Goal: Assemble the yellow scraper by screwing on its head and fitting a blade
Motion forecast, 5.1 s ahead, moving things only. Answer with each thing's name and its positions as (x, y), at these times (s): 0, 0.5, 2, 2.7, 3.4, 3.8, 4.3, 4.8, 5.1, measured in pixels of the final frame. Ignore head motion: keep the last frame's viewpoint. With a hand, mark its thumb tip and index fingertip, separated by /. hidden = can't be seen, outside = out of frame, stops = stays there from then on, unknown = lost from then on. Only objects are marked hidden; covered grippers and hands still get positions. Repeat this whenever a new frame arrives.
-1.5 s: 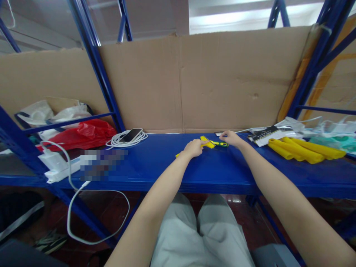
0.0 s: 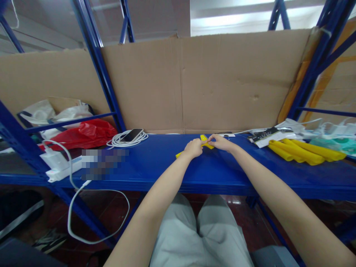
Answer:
yellow plastic scraper: (202, 143) (202, 143) (202, 135) (201, 146) stops
left hand: (202, 147)/(207, 141) (201, 147)/(207, 140) (198, 143)/(206, 131) (206, 144)/(204, 129) (207, 145)/(205, 130) stops
right hand: (209, 143)/(207, 142) (209, 142)/(209, 141) (222, 130)/(219, 130) (232, 142)/(227, 137) (230, 142)/(224, 138) (226, 140)/(222, 140) (227, 143)/(224, 143) (231, 143)/(228, 146) (231, 144)/(226, 145)

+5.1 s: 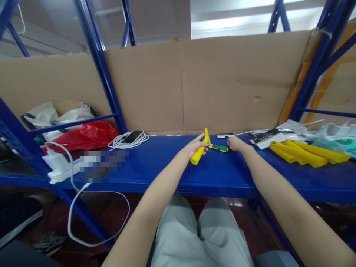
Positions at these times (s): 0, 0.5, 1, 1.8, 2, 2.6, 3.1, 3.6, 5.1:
green and yellow screwdriver: (217, 148) (217, 148) (217, 148) (217, 148) (217, 148) (220, 134) (216, 129) (216, 129) (217, 132)
left hand: (208, 146)/(205, 133) (211, 147)/(210, 133) (211, 147)/(210, 133) (210, 145)/(209, 131) (204, 142)/(200, 130) (201, 143)/(193, 134) (200, 144)/(197, 135) stops
right hand: (232, 146)/(227, 146) (212, 135)/(216, 132) (210, 134)/(215, 132) (211, 132)/(211, 134) (215, 146)/(217, 142) (220, 131)/(223, 131) (218, 126)/(221, 126) (218, 126)/(222, 127) (224, 126)/(221, 130)

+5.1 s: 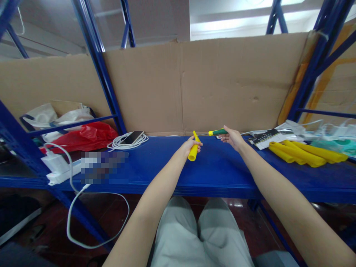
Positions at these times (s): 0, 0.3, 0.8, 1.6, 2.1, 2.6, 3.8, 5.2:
right hand: (223, 126)/(220, 130) (226, 124)/(225, 130) (227, 123)/(223, 129) (226, 123)/(223, 123) (226, 120)/(227, 127) (221, 123)/(222, 125) (227, 122)/(226, 128) (228, 122)/(224, 126)

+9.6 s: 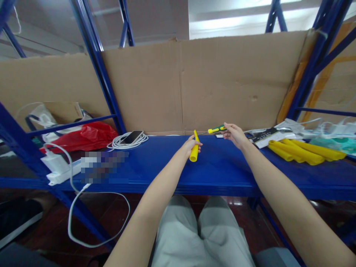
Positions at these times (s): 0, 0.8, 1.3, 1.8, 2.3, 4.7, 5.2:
green and yellow screwdriver: (215, 130) (216, 130) (222, 137) (230, 142) (230, 142) (226, 141) (226, 141)
black and white card sleeve: (220, 136) (220, 136) (220, 136) (220, 136) (220, 136) (220, 131) (210, 124)
left hand: (200, 145)/(195, 135) (199, 143)/(192, 132) (196, 147)/(193, 136) (195, 147)/(195, 141) (186, 141)/(183, 136) (188, 142)/(191, 140) (199, 148)/(193, 146)
right hand: (222, 122)/(224, 127) (225, 124)/(226, 128) (230, 133)/(231, 134) (234, 138)/(234, 136) (233, 139)/(235, 136) (225, 136)/(230, 130) (218, 127)/(221, 126)

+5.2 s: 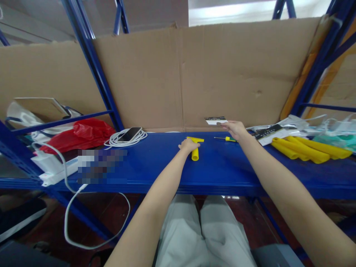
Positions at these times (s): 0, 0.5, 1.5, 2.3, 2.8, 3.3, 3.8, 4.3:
yellow plastic scraper: (195, 148) (191, 144) (177, 138) (196, 141) (211, 143) (213, 145) (212, 148) (212, 148)
black and white card sleeve: (216, 120) (210, 122) (203, 134) (198, 133) (201, 129) (200, 131) (198, 137) (198, 137)
left hand: (200, 145)/(193, 143) (194, 139)/(194, 138) (172, 135)/(171, 132) unknown
right hand: (219, 124)/(223, 122) (216, 128)/(220, 127) (213, 135)/(214, 134) (208, 135)/(210, 135) (210, 132)/(213, 132) (209, 132)/(209, 130) (201, 146)/(199, 131) (206, 145)/(198, 145)

